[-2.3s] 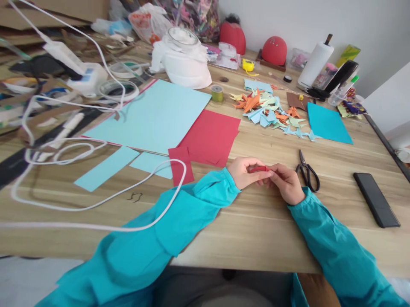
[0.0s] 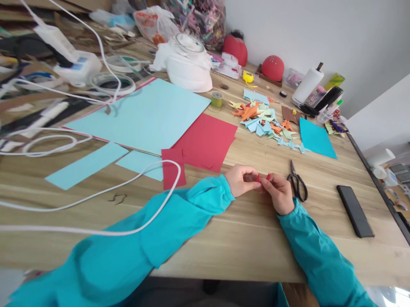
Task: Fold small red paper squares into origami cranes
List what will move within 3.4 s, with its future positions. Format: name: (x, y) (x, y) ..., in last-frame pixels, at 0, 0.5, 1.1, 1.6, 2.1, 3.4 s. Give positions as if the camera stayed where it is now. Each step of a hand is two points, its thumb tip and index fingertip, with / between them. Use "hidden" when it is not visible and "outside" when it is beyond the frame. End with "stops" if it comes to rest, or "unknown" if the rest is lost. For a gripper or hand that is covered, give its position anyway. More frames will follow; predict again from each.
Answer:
small folded red paper: (264, 177) (260, 177) (257, 176) (257, 177) (257, 180) (254, 177)
right hand: (262, 179)/(264, 189) (263, 180)/(267, 176) (262, 184)/(263, 182) (261, 185)/(259, 186) (267, 176)/(267, 177) (262, 180)/(260, 185)

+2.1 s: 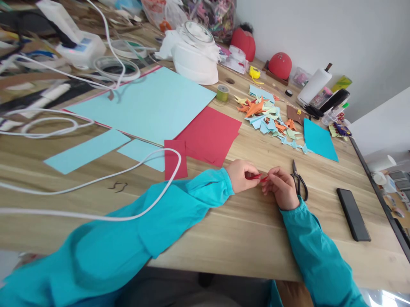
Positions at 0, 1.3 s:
right hand: (269, 175)/(269, 176) (264, 178)/(261, 183)

